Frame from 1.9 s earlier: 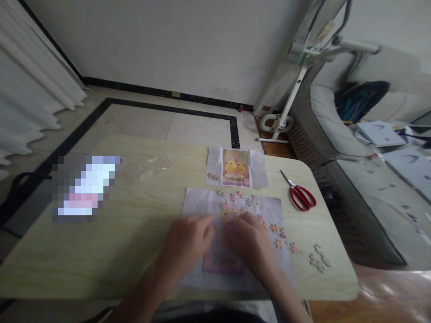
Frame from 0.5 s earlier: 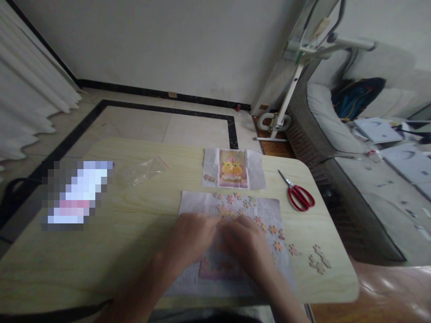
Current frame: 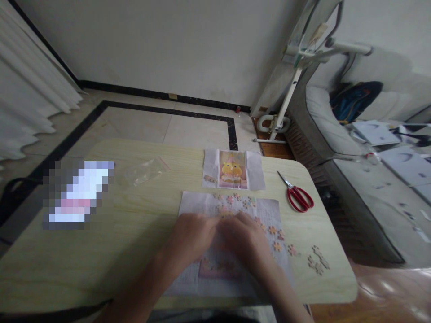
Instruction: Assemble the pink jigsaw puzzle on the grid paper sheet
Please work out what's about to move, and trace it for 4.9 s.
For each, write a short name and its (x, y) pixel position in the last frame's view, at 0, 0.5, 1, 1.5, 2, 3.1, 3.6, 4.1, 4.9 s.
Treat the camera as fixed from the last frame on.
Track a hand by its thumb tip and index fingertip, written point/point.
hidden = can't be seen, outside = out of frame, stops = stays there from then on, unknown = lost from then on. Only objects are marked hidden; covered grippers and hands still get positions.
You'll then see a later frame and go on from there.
left hand: (215, 224)/(218, 228) (214, 225)/(215, 231) (214, 225)/(215, 231) (213, 224)/(220, 221) (209, 225)/(220, 220) (231, 186)/(229, 184) unknown
right hand: (228, 230)/(227, 235) (227, 229)/(225, 234) (224, 228)/(222, 230) (262, 210)/(258, 213) (279, 223)/(275, 222) (282, 234)/(275, 227) (276, 234)/(268, 229) (277, 234)/(273, 232) (276, 236)/(270, 233)

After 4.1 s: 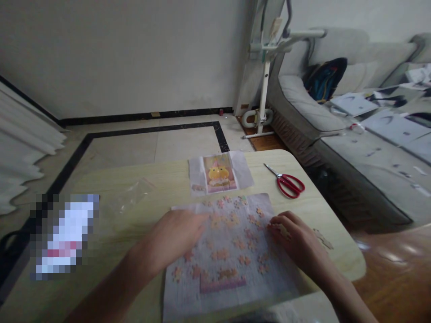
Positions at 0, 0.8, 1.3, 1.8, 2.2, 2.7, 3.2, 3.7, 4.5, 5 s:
yellow-orange puzzle piece: hidden hidden hidden hidden (229, 223) (226, 226) (223, 219) (217, 218) (218, 218) (222, 218)
left hand: (201, 227)/(208, 227) (203, 228)/(205, 227) (203, 231)/(213, 231) (213, 226)/(213, 227) (225, 233)/(223, 235) (219, 230)/(220, 231) (215, 223)/(212, 228) (212, 215)/(207, 223) (213, 218)/(211, 223) (224, 224)/(220, 227)
right hand: (274, 228)/(270, 226) (272, 230)/(266, 228) (235, 224)/(231, 225) (228, 224)/(226, 227) (231, 230)/(232, 231) (239, 236)/(235, 228) (236, 227)/(229, 219) (233, 225)/(231, 223) (233, 225)/(230, 223) (232, 225)/(227, 222)

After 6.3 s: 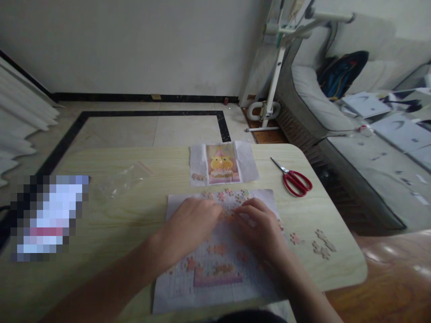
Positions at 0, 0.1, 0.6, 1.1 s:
left hand: (215, 215)/(213, 222) (214, 214)/(212, 221) (193, 218)/(190, 227) (199, 212)/(201, 215)

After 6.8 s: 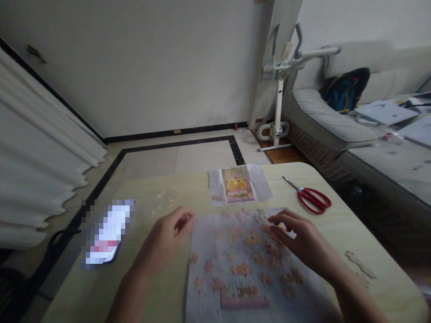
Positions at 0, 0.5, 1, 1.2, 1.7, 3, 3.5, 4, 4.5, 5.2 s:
left hand: (195, 220)/(194, 223) (189, 255)/(190, 247) (193, 261)/(194, 254) (191, 261)/(194, 254) (187, 260)/(190, 252) (202, 226)/(205, 219) (214, 216)/(218, 212) (217, 225)/(221, 219) (211, 220)/(214, 224) (215, 220)/(217, 222)

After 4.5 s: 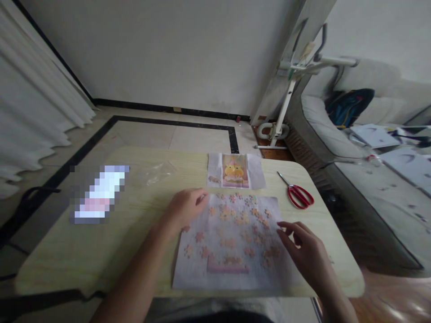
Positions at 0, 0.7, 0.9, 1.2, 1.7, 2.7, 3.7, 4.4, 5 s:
left hand: (206, 197)/(207, 201) (209, 197)/(211, 199) (210, 198)/(211, 199) (210, 198)/(211, 201) (209, 196)/(211, 197) (208, 197)/(209, 201) (193, 186)/(191, 195) (190, 184)/(190, 192) (190, 184)/(187, 193)
right hand: (278, 232)/(275, 227) (259, 238)/(256, 244) (269, 245)/(266, 248) (291, 253)/(287, 252) (288, 258)/(282, 254) (286, 252)/(285, 247) (267, 250)/(265, 247) (190, 229)/(193, 232) (189, 227)/(191, 231)

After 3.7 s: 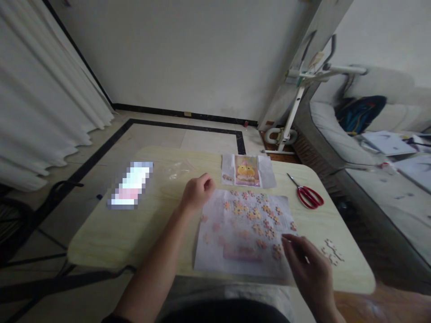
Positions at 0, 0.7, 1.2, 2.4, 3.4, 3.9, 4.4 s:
left hand: (211, 182)/(209, 189) (209, 180)/(208, 187) (209, 179)/(206, 187) (245, 218)/(251, 222) (242, 217)/(248, 220) (242, 221)/(253, 221) (242, 215)/(252, 217)
right hand: (279, 240)/(277, 239) (208, 219)/(210, 223) (206, 218)/(208, 222) (265, 239)/(257, 233) (274, 229)/(269, 230) (280, 241)/(275, 237) (276, 231)/(272, 230)

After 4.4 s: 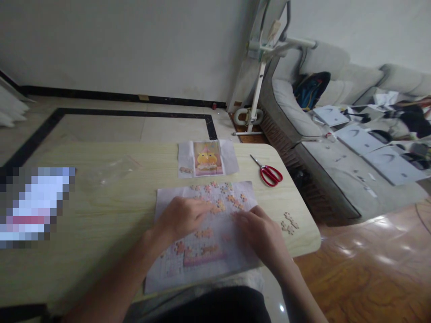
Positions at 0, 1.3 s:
right hand: (239, 219)/(236, 218) (250, 229)/(246, 231)

